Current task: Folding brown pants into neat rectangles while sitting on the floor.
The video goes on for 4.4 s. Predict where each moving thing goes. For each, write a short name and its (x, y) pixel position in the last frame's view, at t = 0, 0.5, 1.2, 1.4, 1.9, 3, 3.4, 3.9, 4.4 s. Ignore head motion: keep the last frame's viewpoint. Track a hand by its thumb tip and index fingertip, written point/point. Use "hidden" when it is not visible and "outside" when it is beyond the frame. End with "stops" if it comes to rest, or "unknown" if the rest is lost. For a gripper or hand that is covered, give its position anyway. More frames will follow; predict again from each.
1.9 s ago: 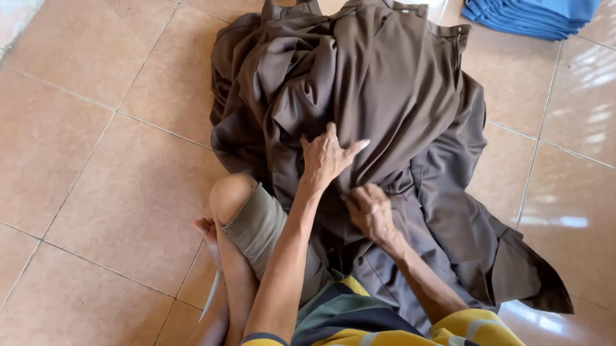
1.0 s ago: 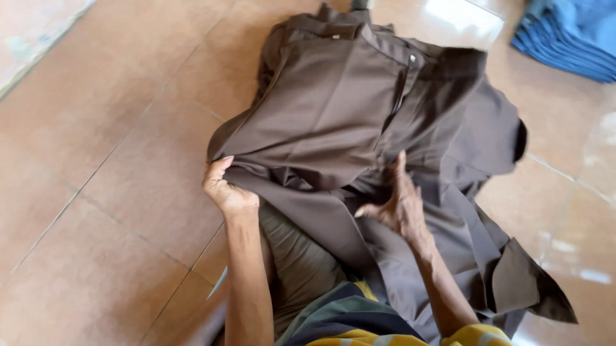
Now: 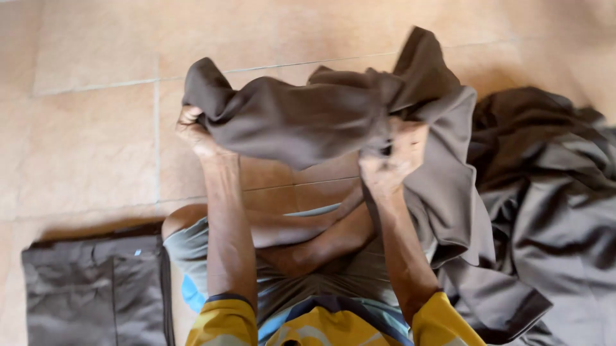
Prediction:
brown pants: (351, 115) (270, 141) (257, 124) (218, 91) (238, 127) (259, 142) (242, 126) (233, 121) (235, 135)
left hand: (193, 114)/(192, 101) (209, 155)/(180, 151) (217, 104)/(212, 89) (218, 94)/(211, 72) (230, 159)/(227, 142) (266, 173)/(261, 170) (262, 140)/(231, 114) (265, 142)/(259, 125) (174, 124)/(184, 127)
right hand: (371, 119)/(386, 114) (316, 205)/(317, 165) (267, 122)/(272, 111) (237, 172)/(246, 146) (258, 152)/(264, 127) (295, 119)/(300, 113) (276, 121)/(273, 111) (274, 128)/(262, 121) (296, 136)/(307, 123)

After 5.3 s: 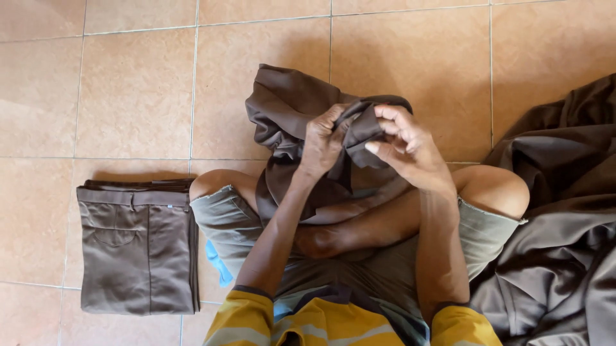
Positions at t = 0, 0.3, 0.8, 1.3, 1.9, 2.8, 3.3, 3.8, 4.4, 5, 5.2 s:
brown pants: (337, 144) (335, 143) (313, 115) (266, 119) (298, 118) (339, 90) (333, 87) (313, 97) (334, 102) (303, 102) (273, 112)
left hand: (357, 118)/(363, 110) (338, 115)/(349, 110) (294, 92)/(291, 89) (183, 114)/(184, 119) (210, 71)/(197, 69) (183, 124)/(168, 131) (175, 127)/(164, 131) (171, 137)/(162, 142) (240, 127)/(222, 124) (215, 101)/(218, 85) (166, 93)/(167, 81)
right hand: (373, 150)/(374, 111) (372, 141)/(369, 131) (325, 139)/(339, 124) (350, 154)/(343, 145) (345, 155)/(340, 132) (374, 149)/(381, 134) (377, 129)/(371, 126) (380, 111)/(375, 114) (369, 125)/(366, 128) (383, 120)/(385, 116) (380, 124)/(377, 114)

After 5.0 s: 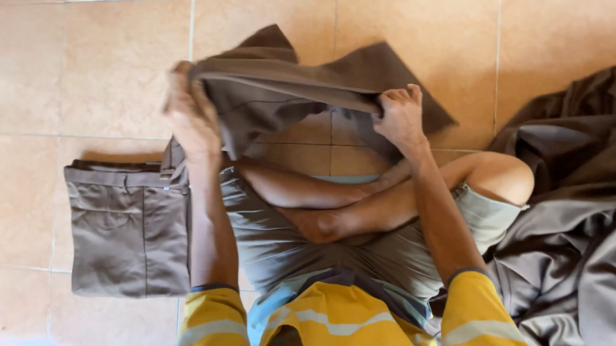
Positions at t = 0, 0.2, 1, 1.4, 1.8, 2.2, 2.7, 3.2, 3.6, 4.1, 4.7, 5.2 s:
brown pants: (294, 86) (261, 96) (234, 16) (266, 73) (246, 77) (240, 67) (251, 58) (247, 70) (264, 68) (260, 72) (238, 77) (280, 81)
left hand: (198, 82)/(201, 66) (142, 72)/(143, 59) outside (174, 136)/(176, 132) (244, 132)/(234, 106) (256, 122)/(255, 112) (259, 104)/(260, 108) (262, 123)/(259, 116) (282, 116)/(263, 90) (281, 118)/(263, 89) (288, 133)/(280, 101) (287, 132)/(276, 103)
right hand: (375, 108)/(378, 104) (372, 113)/(370, 102) (558, 14)/(547, 2) (401, 142)/(400, 128) (380, 120)/(376, 102) (401, 89)/(409, 92) (409, 82)/(413, 80) (412, 97)/(413, 98) (432, 111)/(432, 110) (429, 98)/(433, 100) (371, 84)/(383, 86) (450, 111)/(468, 108)

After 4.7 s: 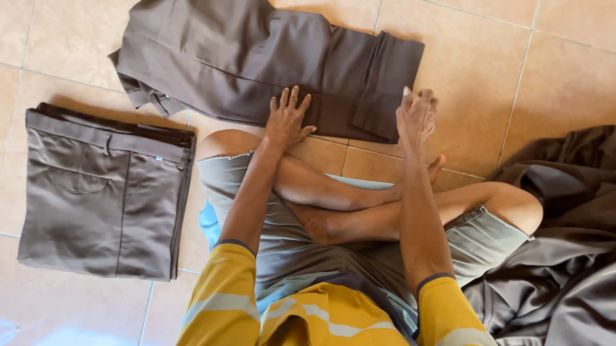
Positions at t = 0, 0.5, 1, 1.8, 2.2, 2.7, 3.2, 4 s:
brown pants: (269, 67) (307, 77) (318, 79) (325, 76) (343, 75) (331, 74) (327, 70) (334, 56)
left hand: (312, 131)/(308, 98) (312, 131)/(303, 99) (306, 130)/(299, 101) (306, 129)/(298, 107) (305, 130)/(301, 111) (305, 132)/(301, 112) (282, 117)/(262, 118) (214, 50)/(217, 57)
right hand: (409, 92)/(418, 95) (470, 126)/(488, 125) (442, 121)/(446, 115) (451, 109)/(464, 109) (360, 118)/(380, 108) (339, 117)/(344, 105) (353, 114)/(359, 89) (354, 110)/(367, 84)

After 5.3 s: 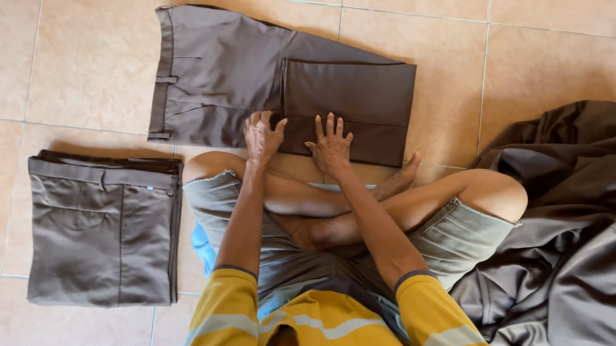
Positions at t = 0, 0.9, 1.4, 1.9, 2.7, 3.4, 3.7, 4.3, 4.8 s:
brown pants: (281, 88) (270, 106) (280, 106) (304, 97) (299, 84) (338, 108) (287, 99) (340, 98) (330, 94)
left hand: (288, 124)/(274, 115) (387, 55)/(387, 21) (286, 121)/(279, 119) (305, 108)/(306, 106) (300, 107)/(298, 99) (335, 141)/(336, 138) (339, 148)/(345, 147) (342, 172)/(344, 169) (309, 115)/(292, 99)
right hand: (307, 143)/(319, 115) (307, 160)/(317, 135) (380, 158)/(378, 152) (359, 174)/(370, 178) (421, 114)/(433, 117) (440, 65)/(451, 63) (301, 80)/(308, 70) (392, 115)/(410, 114) (343, 98)/(354, 80)

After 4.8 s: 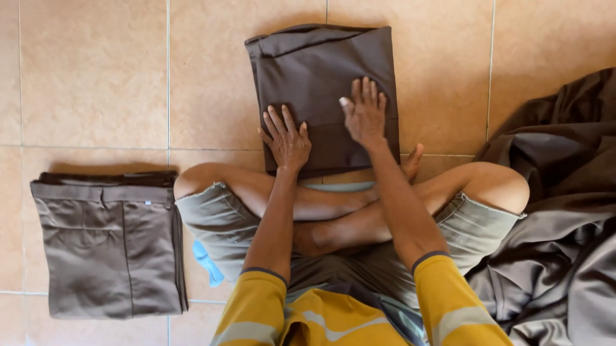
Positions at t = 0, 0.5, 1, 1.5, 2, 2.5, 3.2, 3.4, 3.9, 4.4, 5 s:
brown pants: (325, 98) (322, 96) (325, 94) (310, 108) (227, 71) (311, 89) (324, 94) (321, 96) (343, 88) (342, 96) (344, 96)
left hand: (303, 122)/(283, 106) (301, 120)/(278, 103) (284, 114)/(261, 102) (267, 128)/(250, 119) (267, 52)/(266, 43) (322, 153)/(318, 137) (321, 170)/(316, 166) (319, 171)/(316, 168) (302, 161)/(300, 165) (330, 191)/(330, 186) (269, 143)/(265, 143)
right hand: (340, 103)/(352, 81) (365, 42)/(384, 25) (384, 120)/(397, 117) (371, 125)/(383, 120) (383, 129)/(394, 127) (389, 129)/(394, 122) (371, 132)/(384, 137) (373, 135)/(377, 136) (413, 126)/(429, 107) (386, 122)/(411, 102) (414, 112)/(414, 120)

